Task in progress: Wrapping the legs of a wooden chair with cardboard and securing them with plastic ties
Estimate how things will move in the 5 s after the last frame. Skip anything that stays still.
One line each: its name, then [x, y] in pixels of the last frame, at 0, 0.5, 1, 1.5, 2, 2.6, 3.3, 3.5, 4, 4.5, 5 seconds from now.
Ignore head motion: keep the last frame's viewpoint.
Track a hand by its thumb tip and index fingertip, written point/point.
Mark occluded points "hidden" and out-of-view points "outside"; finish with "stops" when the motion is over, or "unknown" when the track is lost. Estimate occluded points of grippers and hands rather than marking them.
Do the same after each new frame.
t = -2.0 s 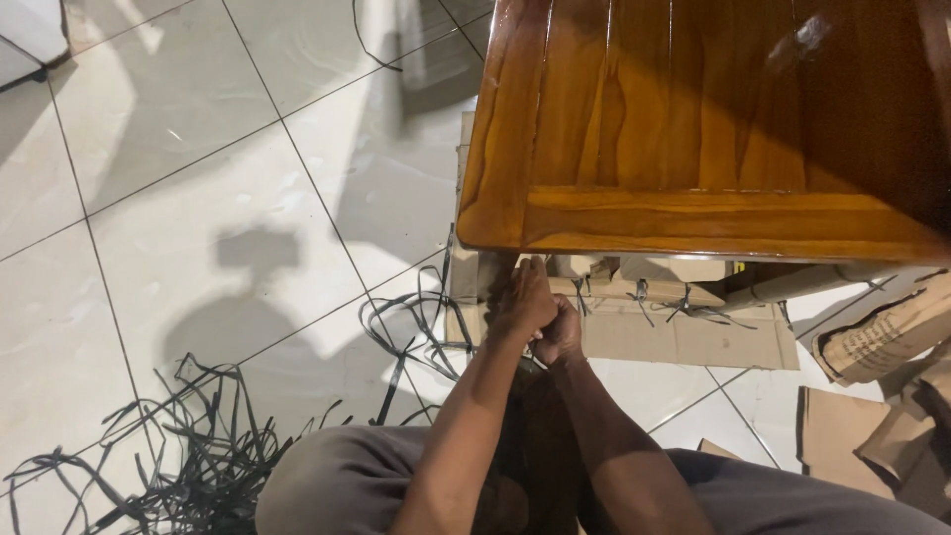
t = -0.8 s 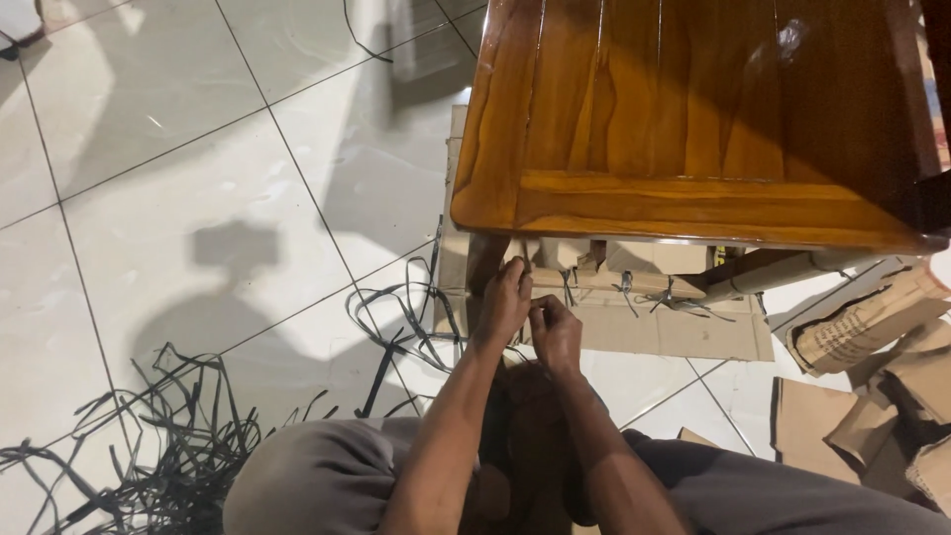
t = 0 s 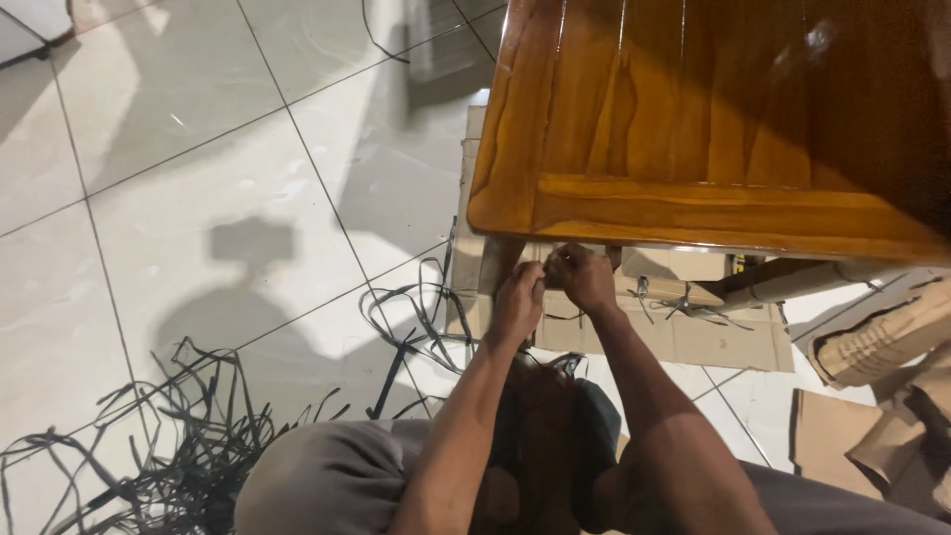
black plastic tie: [547, 270] [552, 266] [547, 287] [545, 284] [541, 301] stops
left hand: [539, 280]/[543, 276] [538, 288]/[540, 277] [541, 277]/[540, 263] [543, 269]/[541, 266] [540, 277]/[545, 275] [539, 310]/[538, 307] [534, 315]/[542, 308] [532, 315]/[540, 306] [526, 313]/[529, 311] [536, 296]/[534, 299] [535, 289]/[537, 292]
right hand: [553, 260]/[554, 259] [566, 261]/[573, 254] [557, 301]/[551, 289] [526, 298]/[526, 301] [540, 315]/[534, 327] [544, 322]/[537, 337] [539, 289]/[545, 303] [539, 291]/[541, 299] [548, 302]/[545, 309] [539, 303]/[534, 304] [545, 307]/[544, 306]

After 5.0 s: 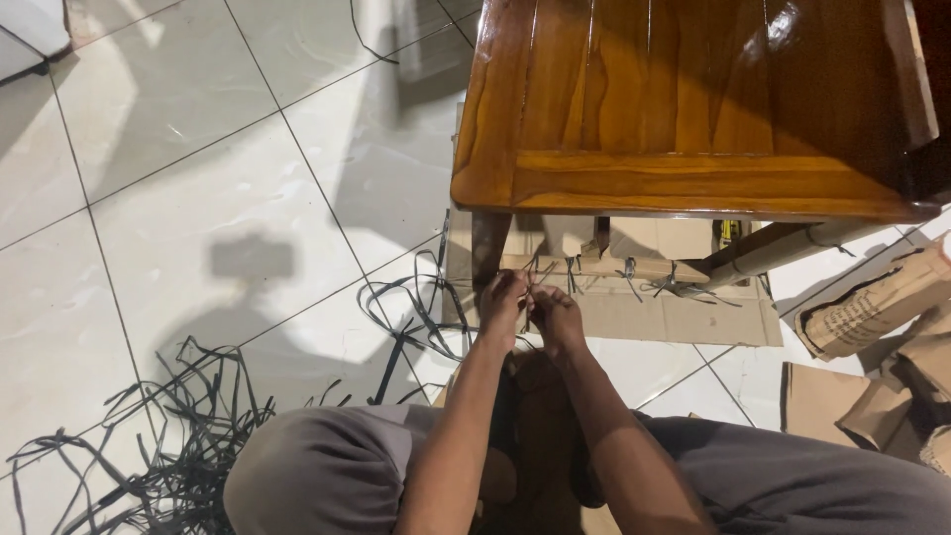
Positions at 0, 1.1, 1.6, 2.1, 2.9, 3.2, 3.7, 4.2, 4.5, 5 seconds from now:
black plastic tie: [532, 279] [536, 278] [544, 282] [545, 281] [537, 268] [539, 270] [537, 269] [533, 257] stops
left hand: [525, 274]/[527, 277] [529, 274]/[535, 277] [528, 249]/[530, 248] [541, 249]/[543, 246] [534, 267]/[534, 258] [534, 263]/[546, 256] [534, 276]/[537, 258] [530, 268]/[532, 264] [523, 267]/[527, 256] [525, 268]/[529, 256]
right hand: [537, 292]/[536, 291] [541, 295]/[539, 296] [545, 302]/[541, 293] [546, 299]/[543, 295] [542, 285]/[539, 269] [543, 284]/[539, 281] [545, 274]/[538, 270] [535, 266]/[539, 268] stops

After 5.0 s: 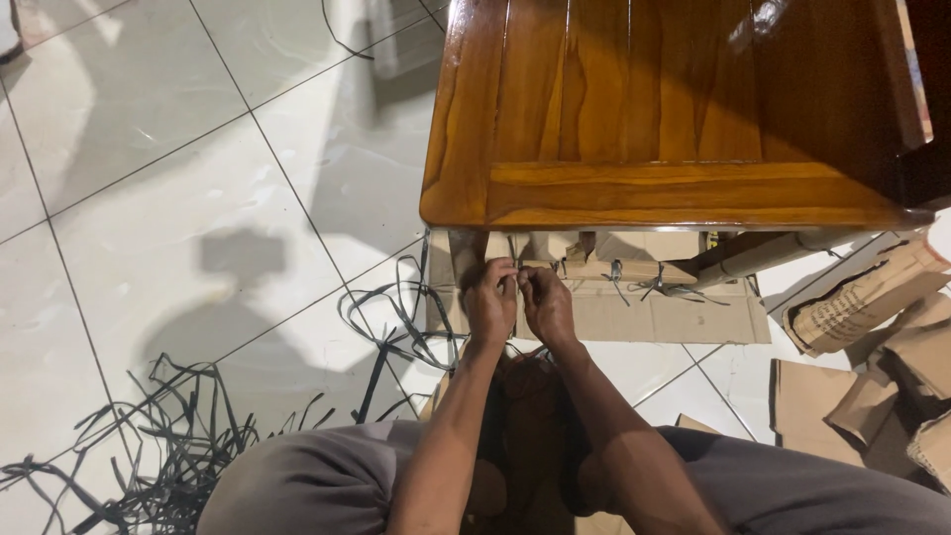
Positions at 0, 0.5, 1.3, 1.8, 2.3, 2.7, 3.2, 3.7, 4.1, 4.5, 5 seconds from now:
orange-handled scissors: hidden hidden hidden hidden hidden hidden [546, 333] [530, 341] [526, 340] [525, 344] [537, 373]
left hand: [512, 277]/[515, 265] [516, 286]/[517, 278] [513, 272]/[512, 276] [512, 279]/[507, 266] [512, 278]/[510, 267] [506, 275]/[511, 254] [468, 292]/[477, 279] [476, 351]/[478, 331] [472, 350]/[465, 344] [459, 350]/[454, 353] [432, 240]/[435, 229]
right hand: [520, 279]/[520, 279] [521, 276]/[521, 280] [523, 280]/[525, 286] [524, 295]/[524, 301] [526, 303]/[527, 306] [525, 327]/[526, 331] [545, 336]/[551, 342] [502, 383]/[502, 358] [516, 390]/[502, 377] [512, 393]/[515, 398] [555, 302]/[568, 285]

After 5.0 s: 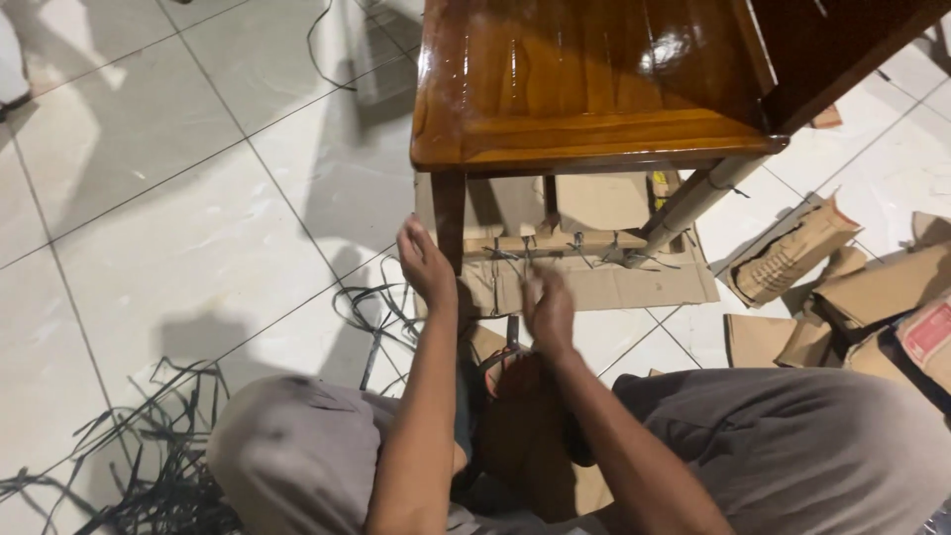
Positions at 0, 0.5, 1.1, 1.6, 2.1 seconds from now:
glossy wooden chair: [594, 82] [608, 82] [617, 44] [599, 28] [616, 60]
flat cardboard sheet: [565, 208] [565, 208] [576, 189] [553, 167] [559, 204]
left hand: [413, 225]/[415, 219] [441, 190]/[437, 170] [479, 164]/[475, 145] [527, 154]/[512, 145] [601, 218]/[575, 209]
right hand: [523, 279]/[533, 264] [684, 147]/[699, 179] [651, 108]/[722, 134] [672, 70]/[703, 68] [743, 86]/[744, 107]

